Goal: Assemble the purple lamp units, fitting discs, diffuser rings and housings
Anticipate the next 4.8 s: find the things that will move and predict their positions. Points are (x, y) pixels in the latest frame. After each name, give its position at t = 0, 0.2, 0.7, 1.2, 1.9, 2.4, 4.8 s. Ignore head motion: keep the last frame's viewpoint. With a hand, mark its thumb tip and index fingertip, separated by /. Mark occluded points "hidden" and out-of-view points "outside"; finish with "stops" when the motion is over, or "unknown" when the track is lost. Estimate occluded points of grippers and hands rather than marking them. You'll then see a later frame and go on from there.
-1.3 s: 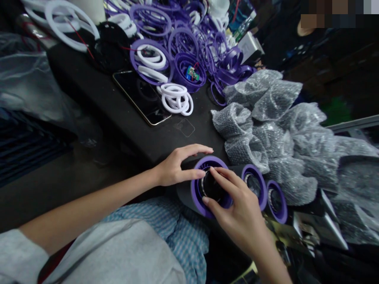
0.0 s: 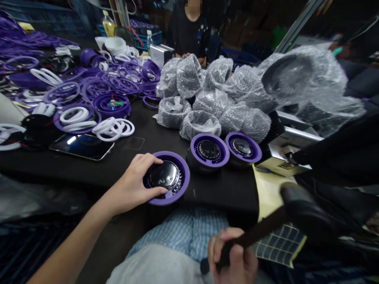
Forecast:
purple lamp unit with black disc: (166, 177) (164, 177) (165, 175) (164, 176) (159, 176) (162, 169) (156, 185)
black-handled hammer: (264, 229) (280, 197) (225, 139) (208, 116) (264, 151) (213, 136) (263, 164)
left hand: (165, 186)/(161, 164) (166, 188)/(163, 164) (165, 189)/(164, 163) (164, 188)/(163, 163) (154, 202)/(155, 172) (164, 195)/(158, 168) (148, 197)/(152, 155)
right hand: (234, 237)/(223, 234) (239, 186)/(231, 207) (194, 137)/(192, 173) (175, 129)/(179, 160) (225, 139)/(209, 169) (180, 136)/(181, 167) (234, 150)/(212, 180)

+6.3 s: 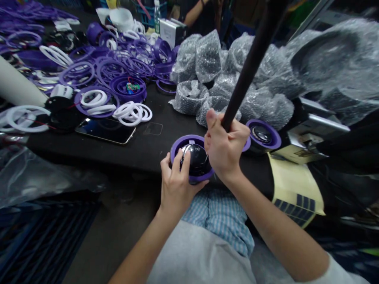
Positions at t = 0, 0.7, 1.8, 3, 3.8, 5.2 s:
purple lamp unit with black disc: (192, 159) (200, 166) (188, 159) (189, 161) (190, 162) (191, 158)
black-handled hammer: (242, 91) (373, 150) (326, 130) (374, 169) hidden (257, 74)
left hand: (203, 176)/(189, 151) (184, 187)/(196, 165) (197, 178)/(184, 159) (183, 183)/(170, 140) (191, 191)/(171, 148) (190, 179)/(182, 169)
right hand: (211, 110)/(212, 140) (339, 119)/(304, 154) (259, 123)/(244, 156) (339, 144)/(294, 170) (203, 115)/(209, 144) (207, 107)/(211, 133)

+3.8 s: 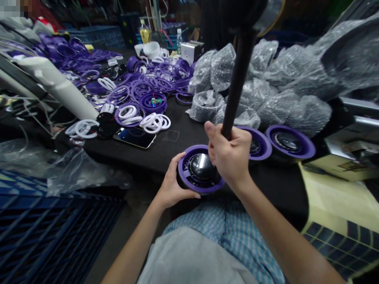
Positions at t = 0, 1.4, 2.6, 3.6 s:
purple lamp unit with black disc: (201, 169) (203, 165) (204, 169) (205, 183)
black-handled hammer: (236, 93) (241, 89) hidden (362, 196)
left hand: (201, 197)/(184, 154) (202, 186)/(193, 175) (202, 185)/(190, 174) (200, 184)/(187, 161)
right hand: (207, 124)/(215, 150) (213, 117)/(218, 140) unknown

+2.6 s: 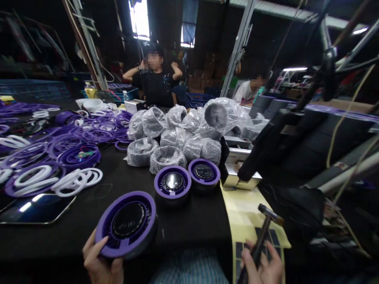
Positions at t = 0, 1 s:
purple lamp unit with black disc: (127, 224) (119, 246)
left hand: (119, 250)/(106, 239) (112, 251)/(98, 223)

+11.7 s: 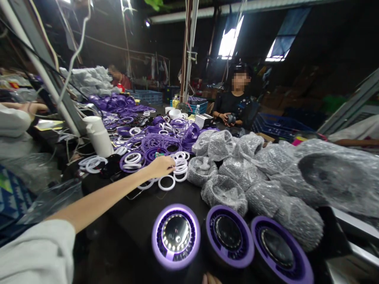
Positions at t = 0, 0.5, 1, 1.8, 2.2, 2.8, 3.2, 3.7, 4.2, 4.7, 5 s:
white diffuser ring: hidden hidden hidden (179, 173) (181, 230) (181, 239) (181, 243) (178, 239) (287, 237) (275, 245) (271, 243)
white diffuser ring: (167, 183) (167, 183) (167, 183) (167, 183) (167, 183) (167, 183) (167, 183) (167, 183) (178, 175) (172, 203) (173, 227)
left hand: (176, 168)/(174, 166) (159, 187)/(160, 189) (177, 176)/(177, 172) (174, 179)/(177, 178) (167, 249)/(172, 248) (164, 243)/(175, 213) (162, 245)/(168, 207) (162, 245)/(168, 211) (181, 186)/(180, 185) (164, 214)/(174, 209) (165, 246)/(180, 238)

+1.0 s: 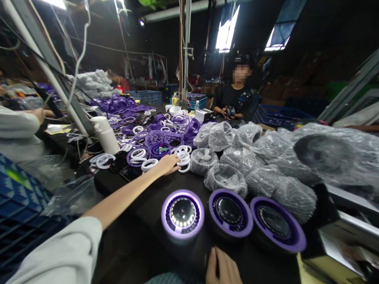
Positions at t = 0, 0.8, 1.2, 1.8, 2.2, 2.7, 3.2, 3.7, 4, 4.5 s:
white diffuser ring: hidden (182, 162) (187, 212) (188, 220) (188, 223) (185, 220) (284, 212) (272, 218) (269, 217) (269, 217)
white diffuser ring: (184, 166) (184, 166) (184, 166) (184, 166) (184, 166) (184, 166) (181, 166) (176, 188) (182, 211) (182, 212)
left hand: (180, 166)/(180, 163) (178, 165)/(180, 165) (175, 223)/(180, 223) (173, 221)/(180, 196) (171, 222)/(174, 191) (170, 222)/(174, 194) (185, 176)/(184, 175) (171, 196)/(179, 191) (173, 222)/(186, 215) (176, 223)/(178, 197)
right hand: (215, 249)/(216, 247) (226, 256)/(227, 250) (189, 226)/(195, 208) (186, 225)/(189, 203) (188, 224)/(188, 202) (183, 222)/(183, 191) (262, 210)/(286, 202) (245, 208)/(262, 193) (186, 225)/(187, 197) (189, 226)/(190, 196)

